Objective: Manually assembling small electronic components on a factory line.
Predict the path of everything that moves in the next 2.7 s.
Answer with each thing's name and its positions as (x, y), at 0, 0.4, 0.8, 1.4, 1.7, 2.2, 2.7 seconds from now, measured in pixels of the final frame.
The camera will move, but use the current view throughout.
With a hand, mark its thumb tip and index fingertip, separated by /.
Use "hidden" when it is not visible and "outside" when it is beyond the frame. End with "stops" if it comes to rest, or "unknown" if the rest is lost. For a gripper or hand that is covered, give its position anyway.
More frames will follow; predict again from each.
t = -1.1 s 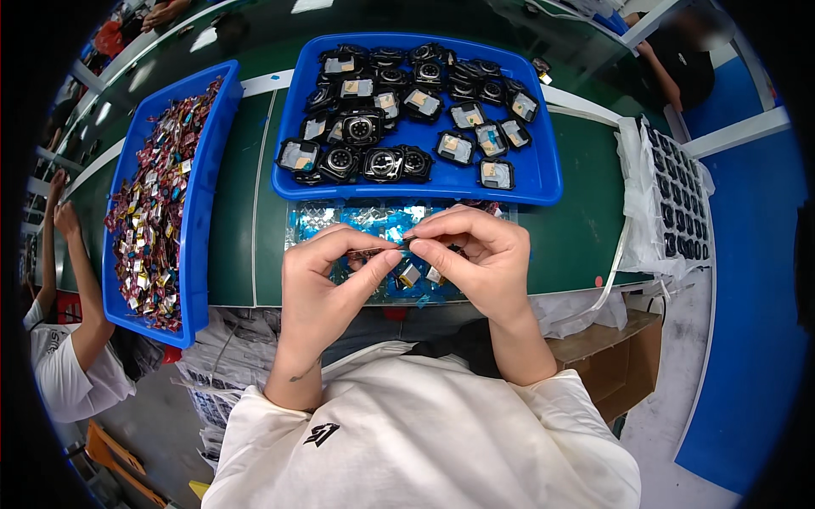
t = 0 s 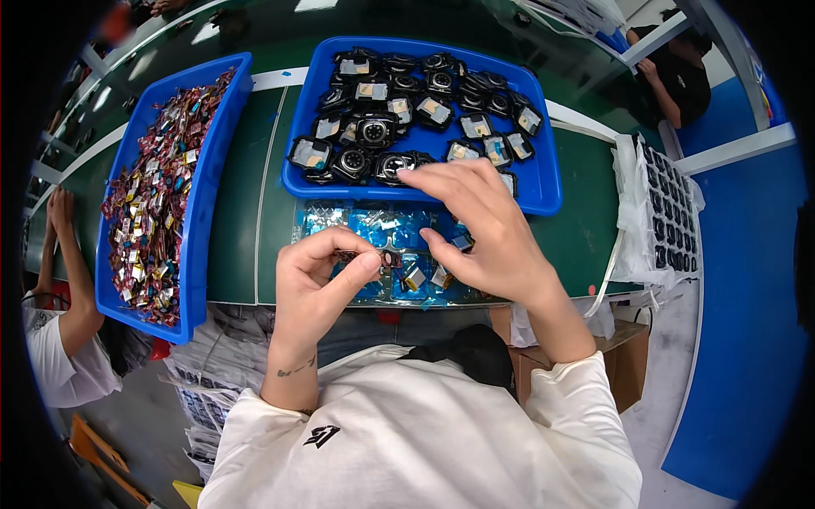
small electronic component with red wires: (386, 258) (384, 262) (391, 266) (373, 240) (374, 241) (382, 249) hidden
black smartwatch case: (399, 167) (405, 166) (413, 186) (426, 222) (425, 227) (427, 233) (441, 223)
left hand: (375, 257)/(376, 255) (376, 263)/(376, 261) (381, 268)/(380, 264) (403, 228)/(399, 227) (401, 226)/(398, 230) (408, 233)/(404, 236) (417, 246)/(415, 224)
right hand: (434, 227)/(411, 168) (414, 213)/(403, 161) (421, 210)/(416, 176) (420, 232)/(421, 186) (419, 231)/(416, 193) (431, 222)/(422, 198) (444, 215)/(442, 188)

